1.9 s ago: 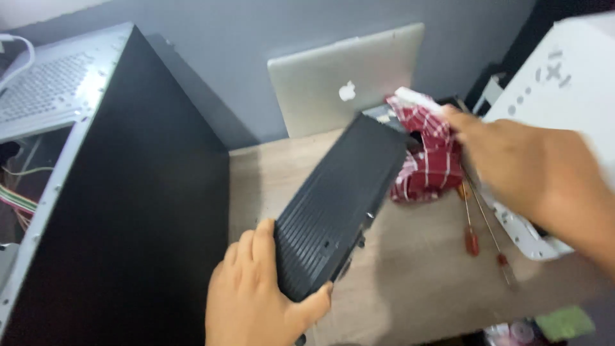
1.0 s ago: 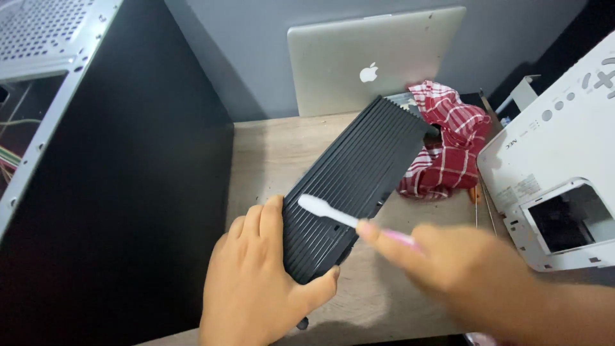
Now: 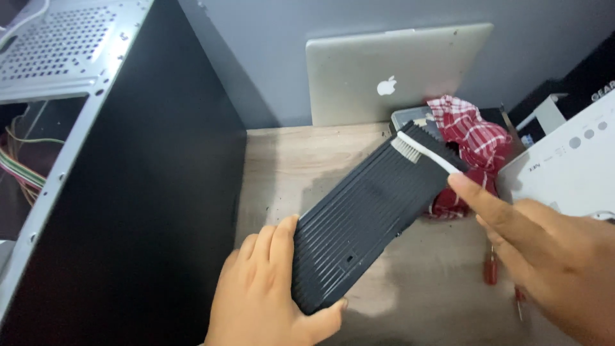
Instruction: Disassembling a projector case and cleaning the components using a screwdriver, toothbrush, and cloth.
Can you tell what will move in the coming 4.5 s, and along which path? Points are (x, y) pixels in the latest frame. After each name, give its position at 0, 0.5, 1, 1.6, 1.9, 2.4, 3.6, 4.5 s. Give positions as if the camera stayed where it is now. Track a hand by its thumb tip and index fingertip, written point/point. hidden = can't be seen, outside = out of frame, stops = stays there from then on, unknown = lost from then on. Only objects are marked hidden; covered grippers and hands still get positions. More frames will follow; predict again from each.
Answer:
black InFocus projector: (370, 213) (347, 243) (354, 228) (351, 225) (356, 230) (350, 225) (349, 227) (346, 232)
pink and white toothbrush: (447, 166) (389, 252) (371, 246) outside (430, 223) (422, 227) (462, 194) (487, 198)
left hand: (343, 307)/(295, 223) outside/(223, 235) (315, 324)/(242, 261) (315, 321)/(239, 264) (321, 324)/(243, 269) (319, 317)/(238, 268) (314, 319)/(238, 267) (313, 321)/(234, 271)
right hand: (498, 233)/(453, 189) (446, 281)/(406, 239) (437, 275)/(395, 240) outside/(336, 338) (477, 265)/(447, 222) (468, 264)/(441, 224) (480, 233)/(467, 193) (497, 220)/(497, 184)

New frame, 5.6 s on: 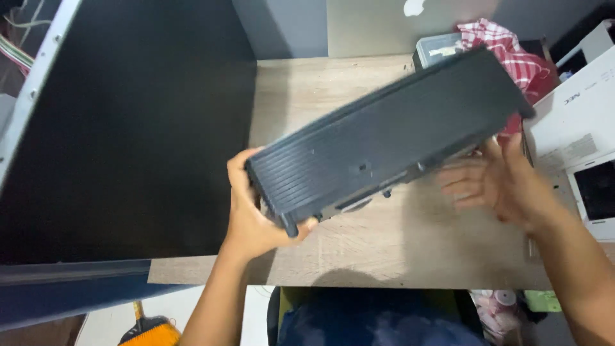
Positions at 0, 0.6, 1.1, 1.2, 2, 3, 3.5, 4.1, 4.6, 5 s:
black InFocus projector: (384, 139) (394, 213) (385, 229) (386, 229) (387, 223) (390, 216) (391, 219) (365, 178) (360, 196) (348, 194)
left hand: (311, 225)/(260, 154) (309, 281)/(311, 288) (314, 317)/(320, 311) (315, 321)/(318, 311) outside/(332, 312) unknown
right hand: (518, 141)/(459, 135) (499, 163)/(471, 187) (475, 197)/(468, 213) (475, 199)/(477, 220) (474, 174)/(496, 131) (443, 137)/(435, 136) (450, 140)/(443, 134) (459, 145)/(458, 149) (463, 199)/(466, 205) (438, 256)/(441, 231)

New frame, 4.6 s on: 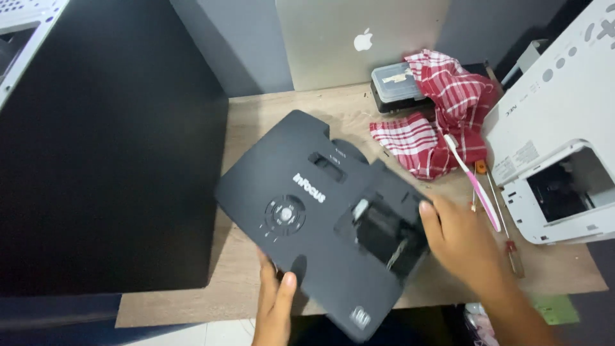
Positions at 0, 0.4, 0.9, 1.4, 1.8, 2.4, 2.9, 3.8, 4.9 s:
black InFocus projector: (327, 216) (316, 215) (318, 194) (313, 184) (314, 188) (323, 177) (318, 170) (309, 165) (293, 114)
left hand: (289, 271)/(260, 244) (263, 223)/(251, 198) (266, 179)/(267, 156) (356, 293)/(368, 271) (378, 277)/(390, 259) (294, 284)/(302, 253) (261, 255)/(257, 225) (255, 238)/(261, 219) (246, 172)/(239, 148)
right hand: (425, 212)/(431, 218) (409, 272)/(413, 247) (388, 296)/(385, 267) (398, 136)/(393, 124) (329, 107)/(346, 105) (385, 129)/(410, 147) (402, 162)/(406, 137) (373, 215)/(373, 171) (342, 161)/(339, 120)

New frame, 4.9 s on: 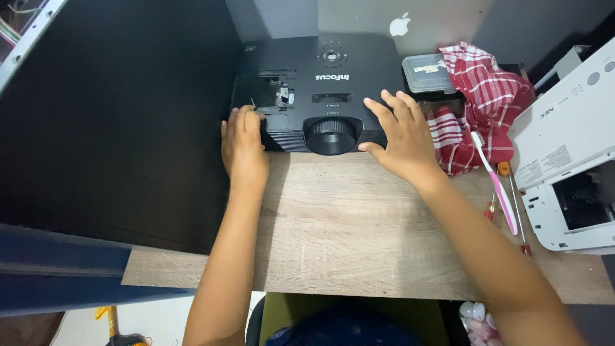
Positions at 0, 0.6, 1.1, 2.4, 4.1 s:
white NEC projector cover: (572, 149) (572, 149) (572, 149) (572, 149) outside
left hand: (263, 147)/(259, 121) (261, 140)/(259, 116) (269, 146)/(265, 110) (290, 138)/(268, 110) (287, 140)/(272, 113)
right hand: (363, 146)/(368, 102) (361, 143)/(366, 97) (359, 140)/(381, 103) (359, 138)/(388, 103) outside

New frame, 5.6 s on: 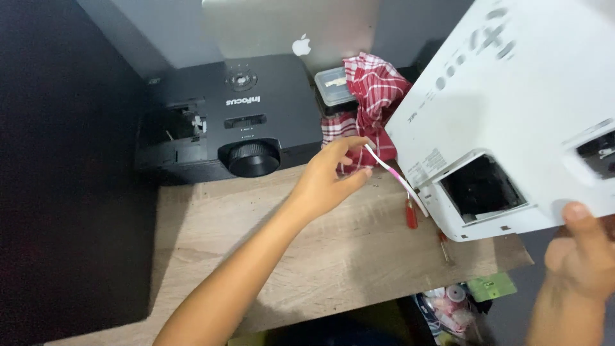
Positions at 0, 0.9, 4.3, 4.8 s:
white NEC projector cover: (514, 125) (312, 241) (323, 238) (314, 248)
left hand: (368, 170)/(369, 141) (151, 245)/(245, 237) (213, 230)/(215, 212) (212, 242)/(215, 219)
right hand: (576, 205)/(597, 170) outside unknown

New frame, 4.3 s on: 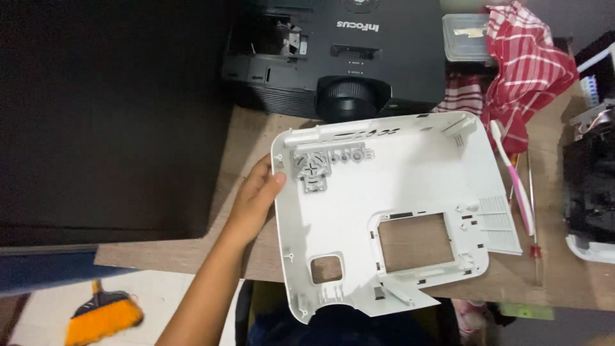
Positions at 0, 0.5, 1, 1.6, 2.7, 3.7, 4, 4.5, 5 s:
pink and white toothbrush: (515, 178) (521, 181) (572, 194) (385, 187) (387, 227) (466, 225) (484, 231) (530, 176) outside
white NEC projector cover: (384, 211) (376, 219) (380, 210) (382, 208) (382, 210) (381, 210) (380, 209) (378, 212) (438, 201)
left hand: (281, 170)/(282, 151) (278, 183)/(281, 159) (280, 179)/(281, 155) (282, 178)/(284, 155) (282, 179)/(284, 158) (282, 179)/(286, 156) (283, 177)/(287, 155) (280, 184)/(282, 155) (268, 162)/(296, 118)

